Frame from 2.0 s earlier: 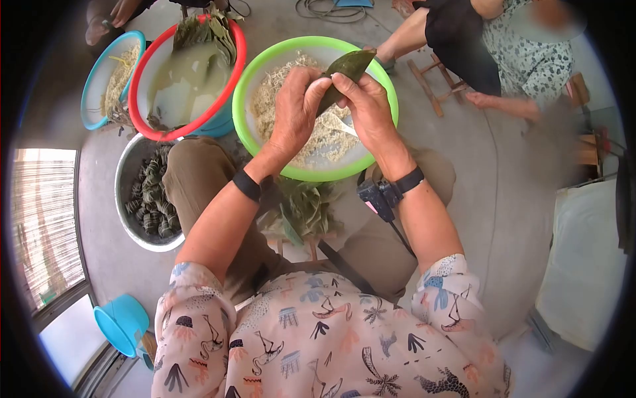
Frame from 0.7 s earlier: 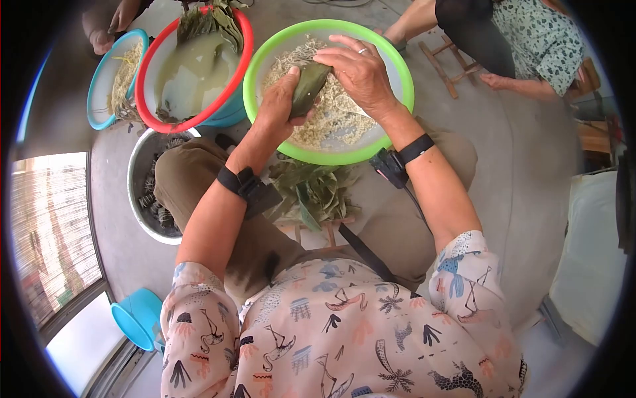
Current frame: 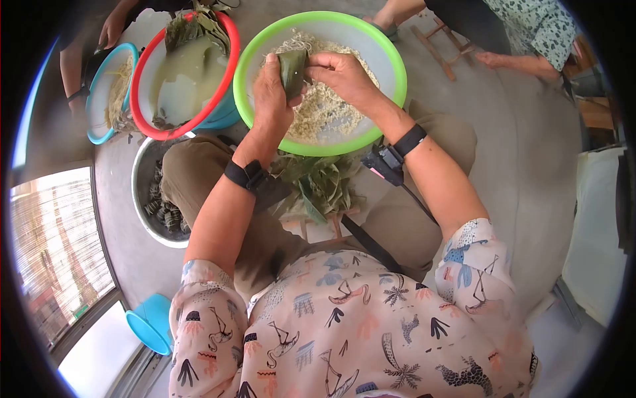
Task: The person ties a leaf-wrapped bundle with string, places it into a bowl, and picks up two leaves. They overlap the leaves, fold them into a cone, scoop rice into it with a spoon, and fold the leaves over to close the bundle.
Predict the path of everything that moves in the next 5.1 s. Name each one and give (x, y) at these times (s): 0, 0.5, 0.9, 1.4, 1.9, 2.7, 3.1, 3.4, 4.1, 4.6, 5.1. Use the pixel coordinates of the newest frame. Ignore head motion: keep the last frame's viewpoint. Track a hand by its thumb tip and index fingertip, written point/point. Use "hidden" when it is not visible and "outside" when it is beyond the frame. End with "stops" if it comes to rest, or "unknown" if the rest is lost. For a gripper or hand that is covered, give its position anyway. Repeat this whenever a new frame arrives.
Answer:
leaf-wrapped rice bundle: (292, 73) (291, 72) (297, 75) (279, 85) (254, 85) (254, 87) (251, 83) (274, 61) (302, 85) (316, 119) (301, 92)
piece of white string: hidden hidden hidden hidden (314, 45) (303, 19) (312, 1) (313, 43) (326, 82) (315, 112) (299, 84)
left hand: (272, 54)/(296, 59) (273, 56)/(296, 62) (275, 57)/(287, 66) (262, 67)/(280, 77) (228, 70)/(257, 77) (227, 73)/(254, 78) (223, 65)/(254, 67) (241, 41)/(282, 43) (287, 59)/(284, 76) (299, 94)/(298, 109) (270, 69)/(289, 80)
right hand: (309, 72)/(301, 66) (305, 73)/(305, 79) (303, 76)/(300, 82) (303, 87)/(302, 88) (317, 40)/(322, 42) outside outside (324, 33)/(325, 37) (359, 104)/(361, 98) (313, 95)/(317, 92) (307, 99)/(300, 95)

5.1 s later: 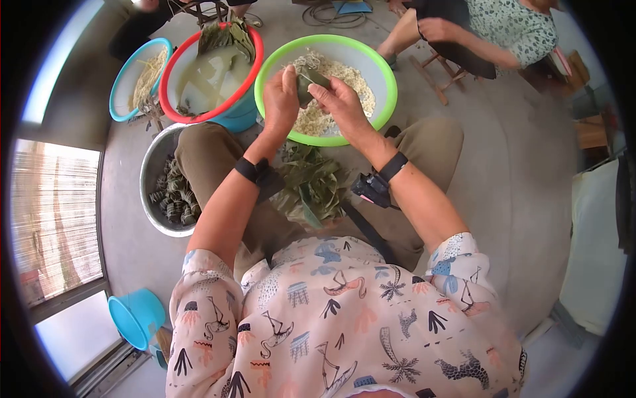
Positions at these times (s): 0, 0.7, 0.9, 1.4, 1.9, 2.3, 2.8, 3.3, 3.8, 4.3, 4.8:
leaf-wrapped rice bundle: (310, 86) (282, 63) (264, 65) (309, 101) (315, 113) (319, 93) (313, 77) (288, 82) (331, 122) (296, 76) (320, 118)
piece of white string: (309, 80) (299, 69) (296, 85) (312, 93) (314, 107) (321, 91) (313, 76) (296, 89) (324, 115) (297, 79) (320, 115)
left hand: (289, 67)/(302, 80) (270, 67)/(276, 62) (257, 69)/(252, 63) (302, 108)/(303, 94) (309, 121)/(311, 106) (308, 102)/(305, 88) (301, 90)/(298, 80) (285, 95)/(277, 80) (315, 131)/(319, 99) (283, 90)/(284, 79) (308, 129)/(314, 107)
right hand: (314, 87)/(309, 87) (321, 96)/(319, 100) (327, 105)/(330, 104) (318, 68)/(326, 63) (316, 87)/(314, 80) (327, 96)/(318, 97) (322, 87)/(318, 88) (323, 108)/(325, 105) (325, 81)/(326, 79) (318, 100)/(319, 105) (331, 96)/(335, 94)

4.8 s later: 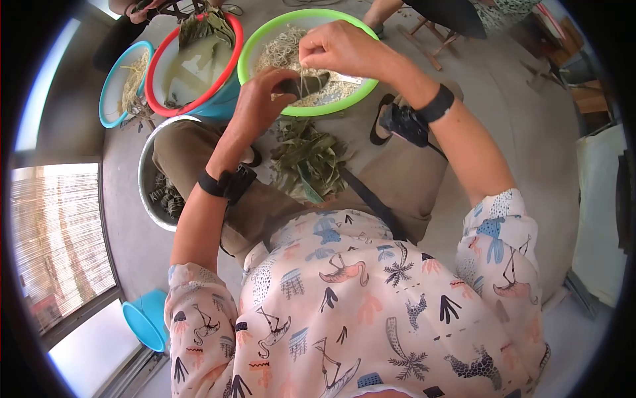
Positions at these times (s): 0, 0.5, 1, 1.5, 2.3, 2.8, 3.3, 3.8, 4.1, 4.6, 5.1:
leaf-wrapped rice bundle: (302, 86) (267, 60) (282, 75) (290, 95) (297, 94) stops
piece of white string: (301, 82) (272, 68) (283, 75) (290, 93) (294, 88) (292, 82) hidden hidden hidden (296, 86) (298, 88)
left hand: (292, 99)/(295, 75) (259, 73)/(258, 64) (291, 89)/(271, 86) (303, 101)/(284, 99) (289, 89)/(288, 90) (285, 77)/(288, 69) (292, 88)/(295, 75) (294, 88)/(290, 81) (293, 87)/(292, 80) (293, 86)/(293, 89) (291, 87)/(291, 88)
right hand: (309, 60)/(313, 58) (303, 78)/(307, 83) (294, 70)/(291, 74) (291, 85)/(296, 90) (299, 90)/(298, 87) (295, 86)/(296, 86) (298, 83)/(296, 83) (297, 79)/(295, 81) (299, 78)/(298, 80) (299, 90)/(299, 86) (300, 82)/(300, 87)

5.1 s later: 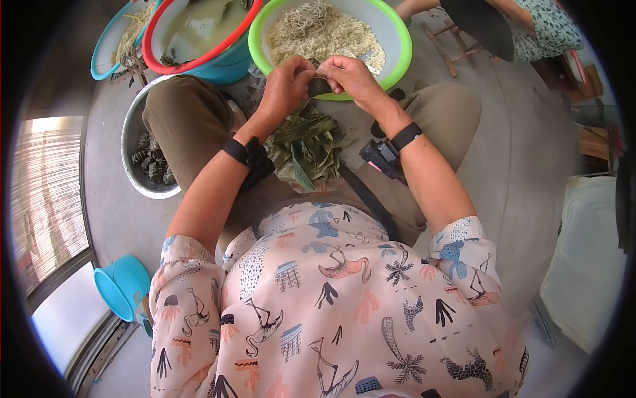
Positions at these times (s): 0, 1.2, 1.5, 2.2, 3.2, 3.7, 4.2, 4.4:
left hand: (312, 72)/(310, 73) (315, 78)/(319, 71) (313, 78)/(316, 70) (311, 73)/(309, 71) (303, 74)/(304, 70) (298, 76)/(296, 69) (298, 82)/(299, 77) (296, 81)/(299, 76)

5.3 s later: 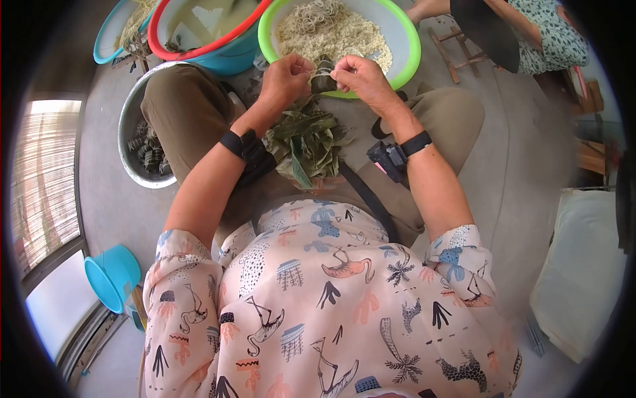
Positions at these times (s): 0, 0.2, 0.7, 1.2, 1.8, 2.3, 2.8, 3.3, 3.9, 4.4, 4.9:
piece of white string: (321, 74) (324, 74) (335, 75) (329, 76) hidden hidden hidden hidden hidden hidden hidden
left hand: (306, 76)/(307, 70) (308, 81)/(311, 71) (329, 76)/(325, 54) (325, 70)/(320, 56) (115, 61)/(93, 55) (292, 39)/(292, 17) (237, 23)/(235, 19) (236, 25)/(236, 21) (233, 8)/(231, 3) outside (241, 2)/(237, 2)
right hand: (332, 74)/(336, 77) (337, 71)/(338, 76) (352, 53)/(345, 56) (339, 62)/(334, 52) (351, 40)/(342, 31) (358, 17)/(351, 12) (340, 15)/(333, 14) (327, 13)/(318, 14) (318, 17)/(310, 19) stops

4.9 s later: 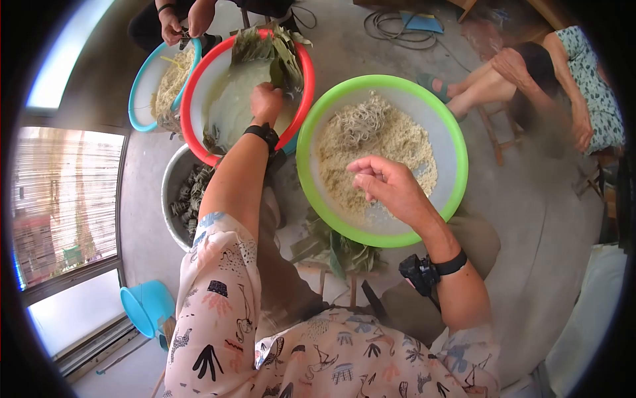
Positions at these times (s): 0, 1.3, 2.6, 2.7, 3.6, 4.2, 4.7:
broad green bamboo leaf: hidden (290, 85) (350, 122) (362, 140) (378, 176) (376, 179) (376, 182)
smaller green bamboo leaf: hidden hidden hidden hidden hidden (262, 77) (335, 135)
left hand: (280, 92)/(275, 89) (296, 69)/(280, 69) (369, 157)/(369, 144) (375, 196)/(379, 188) (298, 112)/(288, 105) (253, 65)/(257, 65) (296, 109)/(294, 88)
right hand: (361, 180)/(352, 170) (356, 182)/(352, 172) (383, 132)/(352, 143) (408, 133)/(363, 135) (403, 143)/(382, 141) (394, 145)/(375, 149) (391, 148)/(370, 148)

